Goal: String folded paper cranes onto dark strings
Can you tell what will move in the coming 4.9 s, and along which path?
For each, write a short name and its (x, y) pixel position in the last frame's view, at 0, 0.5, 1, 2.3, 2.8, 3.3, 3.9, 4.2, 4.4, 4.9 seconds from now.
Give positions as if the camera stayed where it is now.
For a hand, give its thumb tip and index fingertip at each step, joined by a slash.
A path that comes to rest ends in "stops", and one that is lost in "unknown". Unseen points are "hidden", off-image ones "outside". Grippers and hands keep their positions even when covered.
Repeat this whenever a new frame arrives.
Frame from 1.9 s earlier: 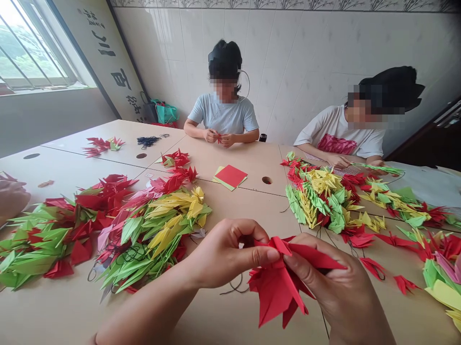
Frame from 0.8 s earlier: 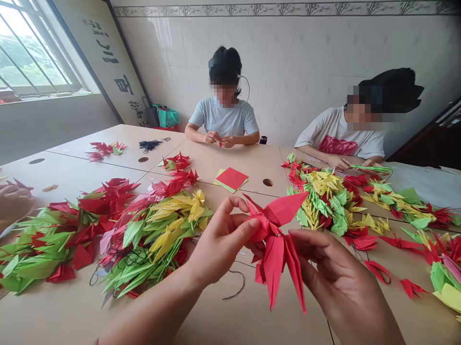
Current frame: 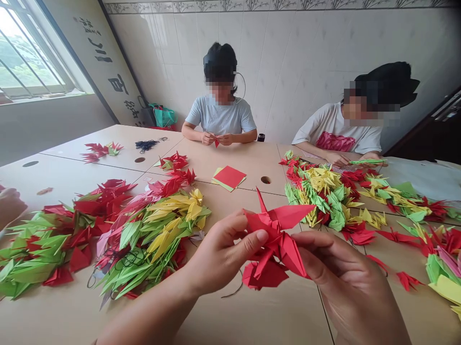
red paper cranes on a dark string: (274, 244) (280, 249) (280, 244) (274, 256) (280, 251) (279, 252) (277, 248) (270, 260) (271, 268) (273, 275)
left hand: (270, 232)/(273, 242) (267, 229)/(271, 247) (272, 238)/(281, 247) (261, 237)/(274, 226) (276, 273)/(281, 224) (273, 256)/(272, 224) (268, 241)/(256, 199) (275, 250)/(266, 250) (282, 253)/(262, 262) (281, 251)/(260, 267)
right hand: (296, 247)/(288, 238) (305, 249)/(306, 234) (294, 254)/(290, 261) (281, 260)/(282, 276) (281, 257)/(282, 272) (280, 254)/(285, 274) (283, 237)/(280, 253) (280, 237)/(279, 253) (278, 242)/(273, 253) (280, 251)/(280, 272)

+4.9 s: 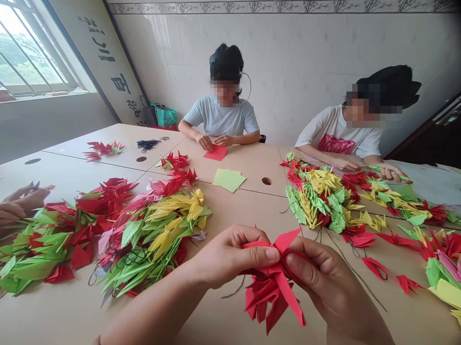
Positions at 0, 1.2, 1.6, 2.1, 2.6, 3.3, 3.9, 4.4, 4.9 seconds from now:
red paper cranes on a dark string: (275, 275) (275, 272) (273, 260) (284, 236) (261, 258) (274, 259) (275, 250) (277, 255) (278, 254)
left hand: (283, 251)/(263, 267) (279, 251)/(266, 262) (262, 218)/(252, 239) (267, 255)/(272, 202) (264, 230)/(257, 197) (273, 239)/(267, 203) (287, 274)/(277, 213) (263, 237)/(273, 223) (267, 242)/(268, 244)
right hand: (283, 251)/(282, 272) (291, 259)/(285, 272) (296, 247)/(288, 261) (306, 237)/(295, 236) (289, 249)/(282, 226) (286, 234)/(283, 246) (286, 232)/(283, 241) (294, 234)/(290, 245) (293, 237)/(294, 252)

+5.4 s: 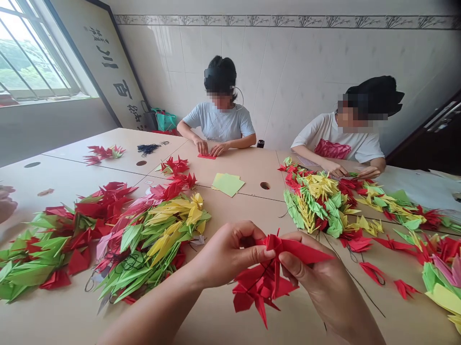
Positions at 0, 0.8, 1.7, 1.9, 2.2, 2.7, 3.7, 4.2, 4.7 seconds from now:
red paper cranes on a dark string: (269, 270) (269, 267) (270, 274) (269, 272) (274, 261) (277, 280) (273, 293) (248, 306) (255, 292)
left hand: (279, 251)/(265, 253) (275, 243)/(264, 256) (281, 270)/(267, 266) (276, 257)/(268, 262) (272, 238)/(267, 238) (263, 305)/(251, 266) (266, 318)/(255, 310) (244, 343)/(234, 339) (245, 299)/(236, 307)
right hand: (278, 248)/(280, 258) (278, 244)/(280, 264) (280, 241)/(279, 264) (286, 241)/(283, 263) (295, 244)/(287, 245) (304, 285)/(302, 273) (302, 291)/(302, 281) outside/(277, 332) (267, 308)/(259, 293)

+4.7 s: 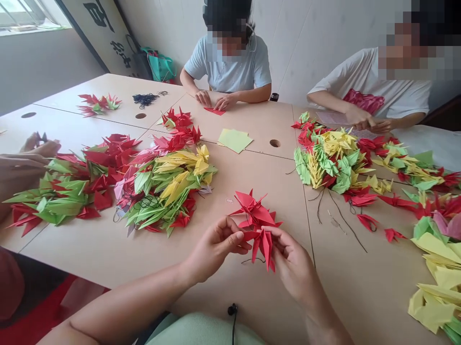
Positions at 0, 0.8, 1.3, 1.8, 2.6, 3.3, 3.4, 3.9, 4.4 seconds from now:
red paper cranes on a dark string: (256, 227) (256, 218) (255, 223) (255, 226) (253, 224) (251, 221) (250, 220) (248, 211) (251, 207)
left hand: (247, 230)/(238, 236) (254, 234)/(252, 237) (253, 243)/(241, 244) (257, 238)/(246, 250) (250, 239)/(238, 241) (241, 219)/(236, 223) (245, 223)/(241, 209) (228, 198)/(230, 201) (219, 193)/(223, 192)
right hand: (265, 238)/(259, 229) (263, 228)/(255, 233) (255, 237)/(254, 249) (255, 239)/(255, 251) (255, 240)/(258, 256) (271, 224)/(269, 227) (272, 222)/(267, 225) (283, 217)/(278, 218) (299, 213)/(294, 211)

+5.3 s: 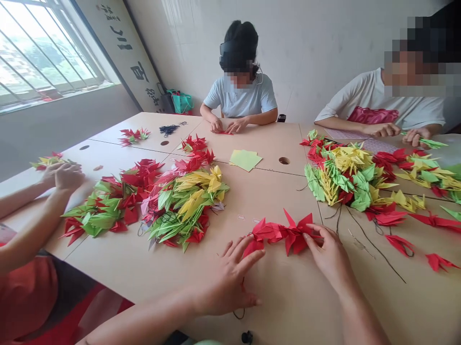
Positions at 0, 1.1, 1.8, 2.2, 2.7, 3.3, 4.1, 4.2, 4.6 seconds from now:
red paper cranes on a dark string: (274, 237) (263, 234) (259, 226) (249, 235) (251, 232) (253, 231) stops
left hand: (259, 305)/(264, 252) (231, 233)/(239, 235) (242, 232)/(243, 216) (245, 242)/(249, 221) (241, 228)/(243, 225) (241, 230)/(245, 224) (249, 253)/(259, 234) (249, 254)/(258, 234) (249, 257)/(261, 234)
right hand: (306, 232)/(305, 226) (303, 224)/(303, 215) (292, 215)/(292, 207) (266, 221)/(265, 214) (279, 216)/(278, 210) (288, 215)/(287, 209) (277, 221)/(271, 224) (284, 219)/(278, 221) (293, 221)/(293, 215)

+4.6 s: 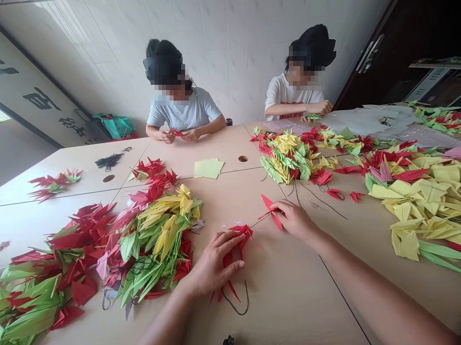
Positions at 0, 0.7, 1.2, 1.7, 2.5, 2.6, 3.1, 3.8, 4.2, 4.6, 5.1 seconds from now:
red paper cranes on a dark string: (241, 238) (242, 238) (244, 238) (237, 247) (240, 240) (240, 239) (235, 242) (243, 244) (243, 239) (248, 237) (245, 243)
left hand: (245, 263)/(247, 235) (241, 258)/(244, 253) (240, 261)/(245, 252) (235, 258)/(235, 244) (235, 257)/(235, 252) (236, 257)/(235, 250) (237, 250)/(236, 246) (235, 263)/(244, 234) (235, 253)/(233, 227) (232, 254)/(232, 230) (231, 245)/(230, 229)
right hand: (268, 210)/(267, 206) (252, 237)/(256, 240) (265, 217)/(272, 222) (245, 251)/(255, 255) (264, 226)/(271, 239) (265, 226)/(270, 236) (236, 258)/(244, 266) (246, 248)/(248, 257) (247, 241)/(255, 255) (257, 235)/(261, 239) (242, 280)/(249, 289)

